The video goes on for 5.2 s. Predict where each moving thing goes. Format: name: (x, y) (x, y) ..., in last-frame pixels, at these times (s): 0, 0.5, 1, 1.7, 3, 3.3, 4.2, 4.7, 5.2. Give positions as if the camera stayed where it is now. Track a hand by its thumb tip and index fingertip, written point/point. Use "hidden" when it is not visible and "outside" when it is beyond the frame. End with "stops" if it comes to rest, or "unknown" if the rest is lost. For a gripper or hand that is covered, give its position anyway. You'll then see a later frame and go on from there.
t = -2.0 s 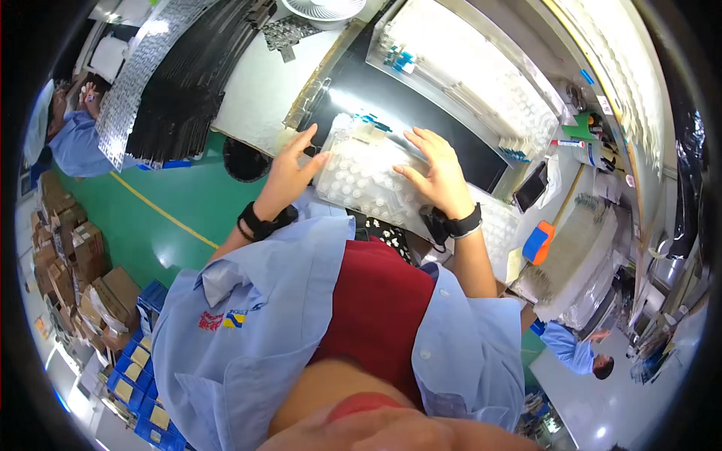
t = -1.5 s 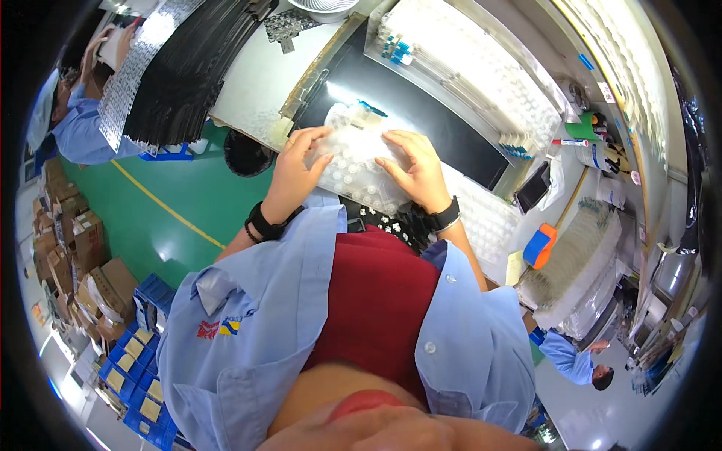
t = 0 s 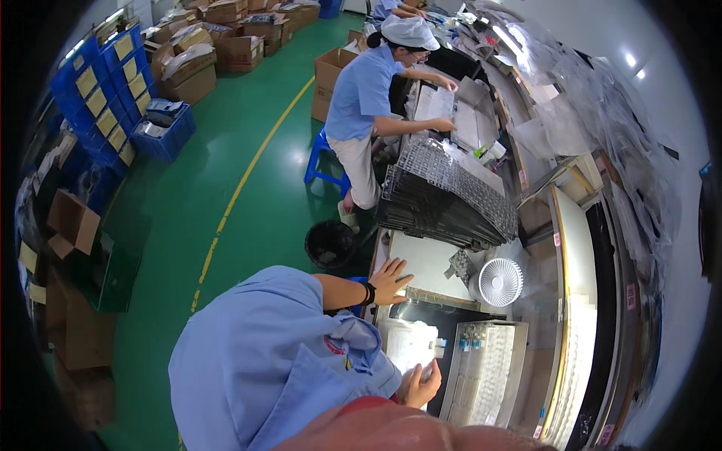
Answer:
right hand: (418, 368)/(435, 363) (419, 369)/(435, 365) (418, 369)/(435, 364) (436, 402)/(444, 400) (444, 401)/(450, 394) stops

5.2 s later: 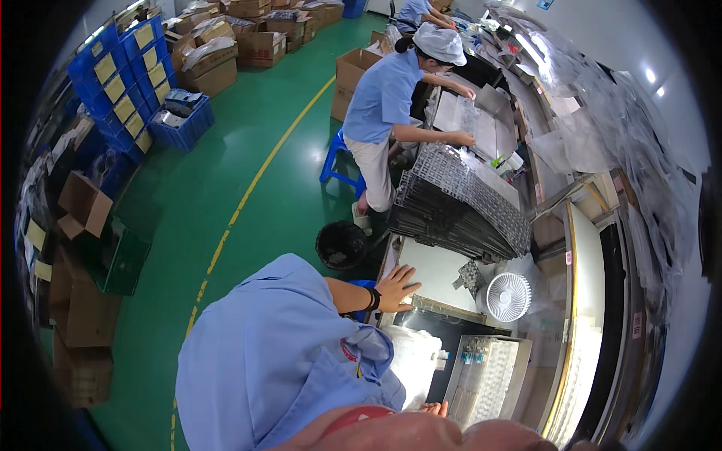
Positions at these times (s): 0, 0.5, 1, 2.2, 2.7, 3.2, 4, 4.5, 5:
stack of translucent keyboard membrane sheets: (414, 368) (414, 368) (414, 368) (414, 368) (419, 388) (421, 400) (424, 393) (423, 389) (421, 386)
right hand: (438, 407)/(447, 401) (439, 408)/(452, 404) (435, 414)/(443, 406) (434, 415)/(440, 410) (421, 391)/(431, 389) (401, 447)/(411, 443) (418, 393)/(438, 386) (415, 394)/(429, 389) (411, 398)/(424, 394)

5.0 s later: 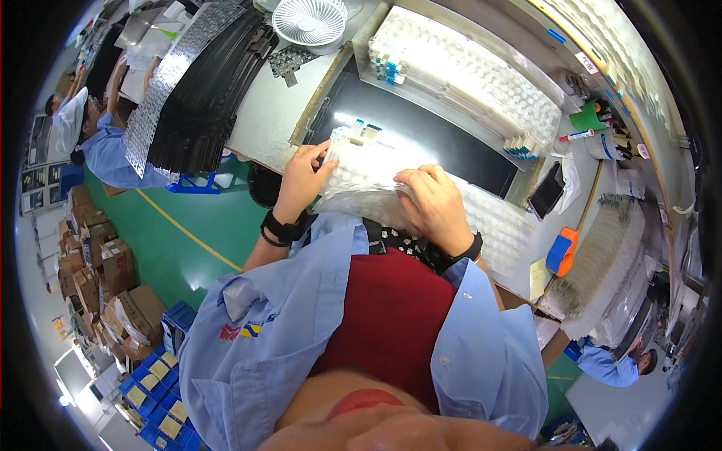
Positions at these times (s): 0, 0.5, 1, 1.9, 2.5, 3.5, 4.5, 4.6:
stack of translucent keyboard membrane sheets: (381, 189) (383, 189) (380, 181) (378, 177) (380, 167) (380, 168) (381, 190) (381, 190)
left hand: (333, 163)/(328, 142) (327, 190)/(330, 180) (333, 162)/(327, 143) (346, 155)/(344, 137) (357, 154)/(350, 134) (359, 152)/(352, 133) (333, 176)/(338, 162) (332, 182)/(338, 168)
right hand: (406, 194)/(402, 181) (405, 194)/(405, 179) (403, 199)/(396, 180) (408, 186)/(408, 162) (410, 176)/(411, 150) (411, 178)/(412, 153) (400, 201)/(397, 173) (401, 201)/(399, 172)

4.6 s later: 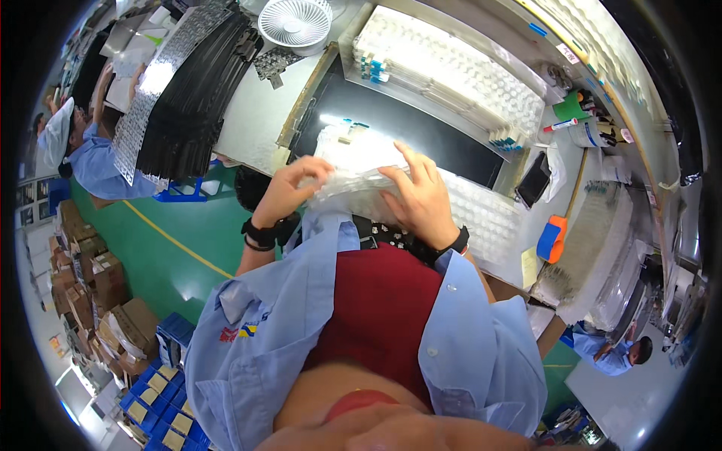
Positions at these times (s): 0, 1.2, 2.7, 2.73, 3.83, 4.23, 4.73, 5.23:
stack of translucent keyboard membrane sheets: (370, 185) (366, 184) (369, 169) stops
left hand: (321, 179)/(327, 165) (326, 145)/(322, 122) (349, 152)/(344, 119) (348, 152)/(342, 119) (345, 153)/(333, 122) stops

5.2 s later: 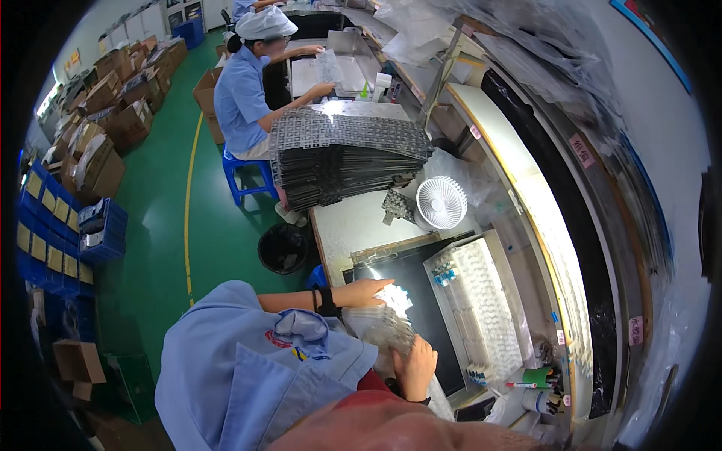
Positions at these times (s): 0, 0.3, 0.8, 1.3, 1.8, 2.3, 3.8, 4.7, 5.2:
stack of translucent keyboard membrane sheets: (389, 330) (390, 331) (387, 329) (383, 333) (383, 333) (387, 335) (379, 333) (383, 334) (374, 335)
left hand: (383, 305)/(393, 279) (384, 305)/(394, 279) (380, 298)/(389, 277) (376, 298)/(385, 286) (377, 291)/(384, 284) (375, 304)/(378, 300) (374, 296)/(383, 283) (372, 300)/(373, 297) (371, 291)/(380, 281)
right hand: (394, 350)/(413, 336) (394, 351)/(412, 336) (392, 352)/(410, 333) (388, 352)/(407, 334) (386, 355)/(407, 337) (390, 352)/(409, 337) (385, 355)/(402, 335) (391, 356)/(408, 332) (382, 362)/(399, 334)

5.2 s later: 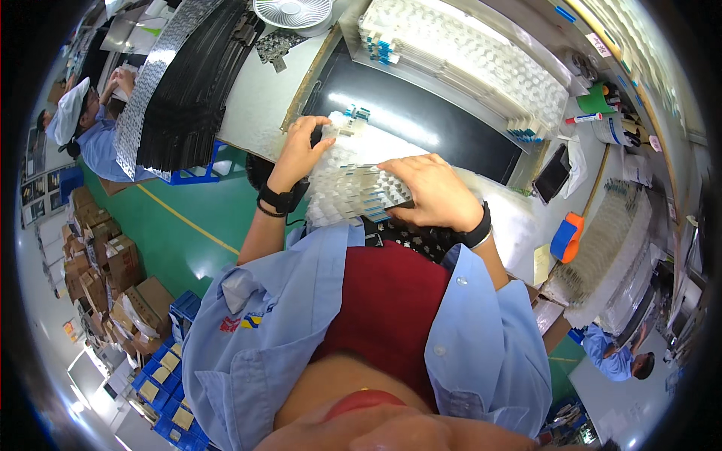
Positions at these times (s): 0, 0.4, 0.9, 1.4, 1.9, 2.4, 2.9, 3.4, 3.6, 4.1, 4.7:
left hand: (330, 141)/(328, 124) (318, 137)/(323, 129) (327, 156)/(322, 150) (325, 142)/(318, 124) (341, 170)/(352, 169) (329, 146)/(326, 131) (327, 159)/(332, 152) (329, 144)/(324, 131) (325, 139)/(326, 137) (322, 133)/(320, 124) (308, 135)/(330, 161)
right hand: (397, 210)/(384, 165) (398, 217)/(388, 172) (399, 218)/(389, 165) (401, 222)/(387, 172) (405, 205)/(391, 162) (388, 170)/(391, 167) (390, 166)/(389, 159) (390, 173)/(388, 164) (388, 173)/(387, 167) stops

